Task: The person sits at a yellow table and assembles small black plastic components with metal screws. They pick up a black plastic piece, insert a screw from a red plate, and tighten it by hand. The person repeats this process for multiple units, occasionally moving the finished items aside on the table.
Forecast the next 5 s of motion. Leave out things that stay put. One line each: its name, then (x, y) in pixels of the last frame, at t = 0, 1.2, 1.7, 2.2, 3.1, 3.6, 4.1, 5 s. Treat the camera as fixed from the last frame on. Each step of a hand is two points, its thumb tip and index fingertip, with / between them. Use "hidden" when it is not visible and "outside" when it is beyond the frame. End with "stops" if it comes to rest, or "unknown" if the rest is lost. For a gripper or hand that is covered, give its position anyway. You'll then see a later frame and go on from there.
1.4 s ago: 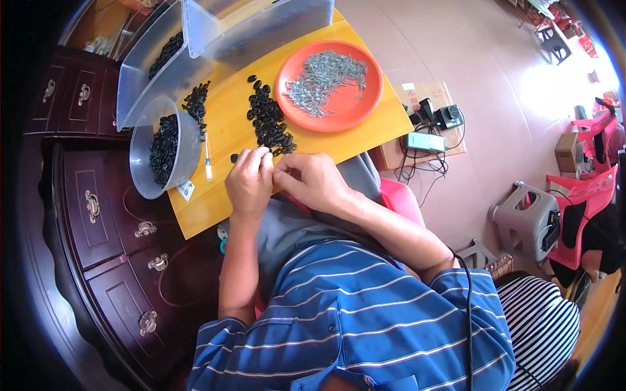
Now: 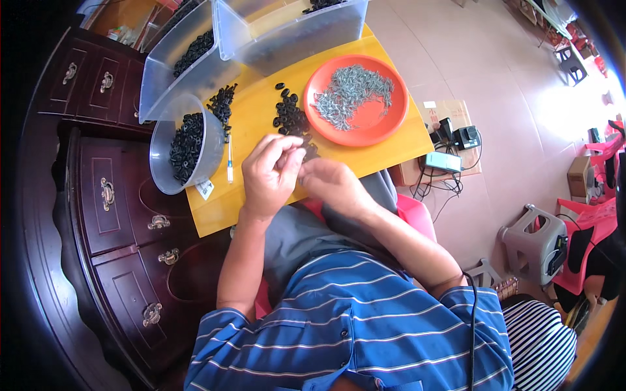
black oval plastic base: hidden hidden hidden (307, 168) (309, 171) (310, 167) (321, 152) (333, 142)
small metal screw: hidden hidden hidden (303, 163) (305, 170) (308, 170) (316, 149) (329, 141)
left hand: (300, 149)/(299, 143) (367, 113)/(364, 111) (295, 159)/(297, 157) (297, 171)/(298, 161) (301, 174)/(303, 156) (307, 176)/(305, 176) (305, 166)/(303, 162) (316, 163)/(314, 155)
right hand: (305, 180)/(299, 179) (306, 193)/(300, 190) (312, 169)/(305, 165) (313, 170)/(308, 158) (313, 173)/(319, 169) (314, 169)/(315, 160) (328, 149)/(325, 149) (340, 138)/(337, 140)

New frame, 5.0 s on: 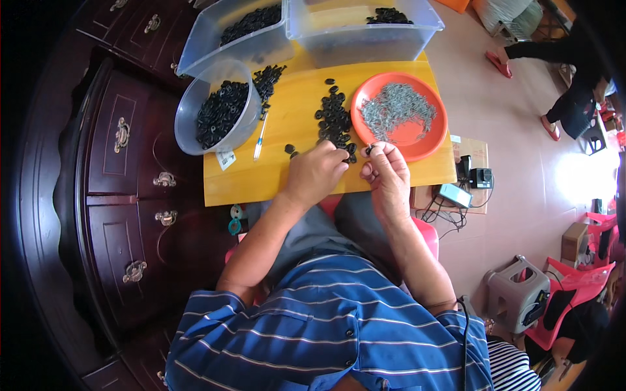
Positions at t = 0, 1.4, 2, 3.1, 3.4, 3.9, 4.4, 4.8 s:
black oval plastic base: (370, 150) (354, 151) (354, 155) (346, 164) stops
black oval plastic cap: hidden (336, 193) (330, 154) (335, 159) (340, 161) (343, 162) stops
left hand: (345, 165)/(346, 156) (357, 188)/(355, 185) (326, 161)/(331, 145) (332, 163)/(336, 151) (337, 166)/(342, 155) (346, 171)/(346, 141) (347, 170)/(346, 154) (347, 170)/(347, 156)
right hand: (377, 148)/(374, 149) (354, 147)/(351, 147) (359, 157)/(357, 151) (350, 162)/(349, 159) (350, 162)/(347, 160) (352, 160)/(345, 163) stops

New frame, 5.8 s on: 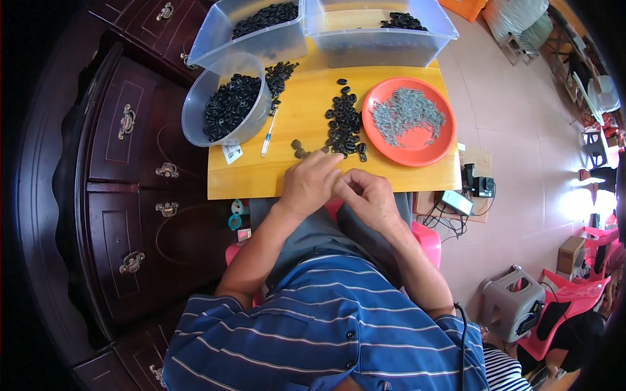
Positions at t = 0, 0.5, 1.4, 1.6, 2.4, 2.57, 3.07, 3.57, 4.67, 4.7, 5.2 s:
left hand: (337, 171)/(340, 156) (339, 170)/(339, 163) (370, 138)/(368, 134) (410, 144)/(411, 139) (423, 142)/(421, 138) (423, 142)/(421, 137) (421, 140)/(419, 134) (419, 140)/(419, 137) (421, 143)/(419, 141) (421, 143)/(419, 140) (415, 135)/(412, 132)
right hand: (339, 186)/(342, 188) (340, 186)/(342, 187) (345, 171)/(344, 172) (333, 186)/(333, 181) stops

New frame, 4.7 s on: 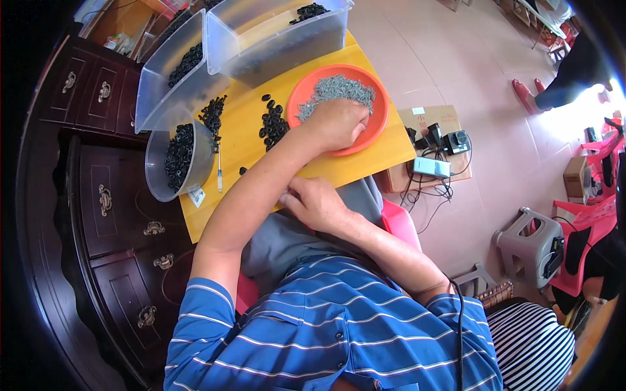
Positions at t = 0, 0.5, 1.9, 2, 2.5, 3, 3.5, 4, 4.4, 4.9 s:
black oval plastic base: hidden hidden (313, 156) (311, 157) (308, 158) (306, 161) (306, 160) (301, 162) stops
small metal screw: hidden hidden (314, 137) (312, 137) (305, 145) hidden hidden hidden (294, 157) (295, 158)
left hand: (361, 124)/(359, 122) (353, 119)/(349, 118) (306, 139)/(312, 126) (306, 141)/(310, 129) (300, 149)/(307, 124) (298, 148)/(304, 126) (292, 150)/(299, 141) (295, 157)/(294, 157) (287, 162)/(286, 160) (289, 161)/(290, 161)
right hand: (283, 196)/(286, 194) (285, 196)/(286, 193) (317, 144)/(314, 146) (316, 147)/(312, 148) (313, 149)/(310, 151) (311, 151)/(307, 153) (310, 151)/(308, 155) (304, 156)/(302, 161) (305, 157)/(303, 149) (304, 162)/(301, 150)

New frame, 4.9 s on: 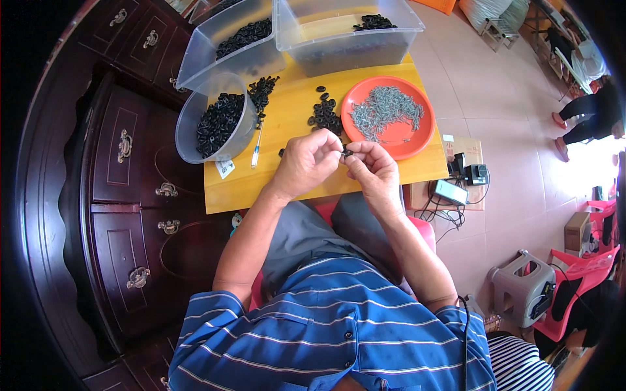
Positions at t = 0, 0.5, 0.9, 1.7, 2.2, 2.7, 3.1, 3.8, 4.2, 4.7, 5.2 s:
black oval plastic base: (347, 152) (346, 151) (348, 152) (373, 141) (371, 142) (364, 147) (350, 154) (346, 161) (340, 165) (334, 170) (331, 171)
black oval plastic cap: hidden hidden hidden hidden hidden hidden hidden (335, 173) (331, 178) (323, 169) (326, 170)
small metal screw: (343, 152) (343, 154) (345, 155) (371, 138) (369, 139) hidden hidden hidden hidden hidden hidden
left hand: (337, 153)/(338, 153) (337, 155)/(337, 155) (338, 155)/(338, 154) (336, 155)/(336, 153) (317, 154)/(320, 147) (306, 157)/(306, 149) (308, 155)/(307, 153) (338, 175)/(341, 166) (337, 183)/(333, 168) (324, 179)/(321, 162) (326, 178)/(328, 163)
right hand: (349, 158)/(349, 146) (346, 161)/(351, 147) (347, 160)/(353, 150) (374, 144)/(380, 137) (373, 146)/(378, 139) (365, 151)/(369, 144) (352, 158)/(356, 150) (352, 162)/(353, 155) (345, 165)/(346, 159) (338, 172)/(339, 165) (334, 174)/(334, 169)

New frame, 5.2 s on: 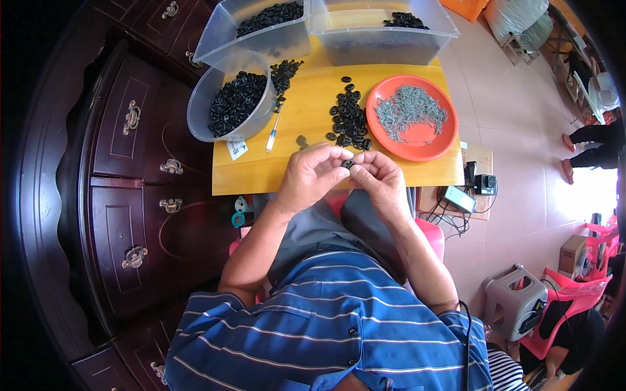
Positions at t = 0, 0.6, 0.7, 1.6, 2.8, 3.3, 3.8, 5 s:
black oval plastic base: (350, 164) (349, 165) (349, 165) (347, 165) (353, 164) (353, 166) (343, 174) (298, 158)
black oval plastic cap: (346, 163) (347, 164) (347, 164) (345, 164) (352, 163) (353, 165) (342, 174) (298, 158)
left hand: (344, 171)/(349, 156) (348, 174)/(351, 161) (348, 173)/(351, 161) (346, 172)/(349, 161) (355, 170)/(355, 154) (354, 173)/(355, 157) (343, 181)/(345, 165) (357, 159)/(356, 153)
right hand: (354, 168)/(354, 163) (354, 166)/(352, 166) (355, 165)/(352, 166) (352, 168)/(350, 166) (364, 158)/(356, 164) (363, 160)/(356, 165) (351, 168)/(347, 175) (375, 158)/(380, 156)

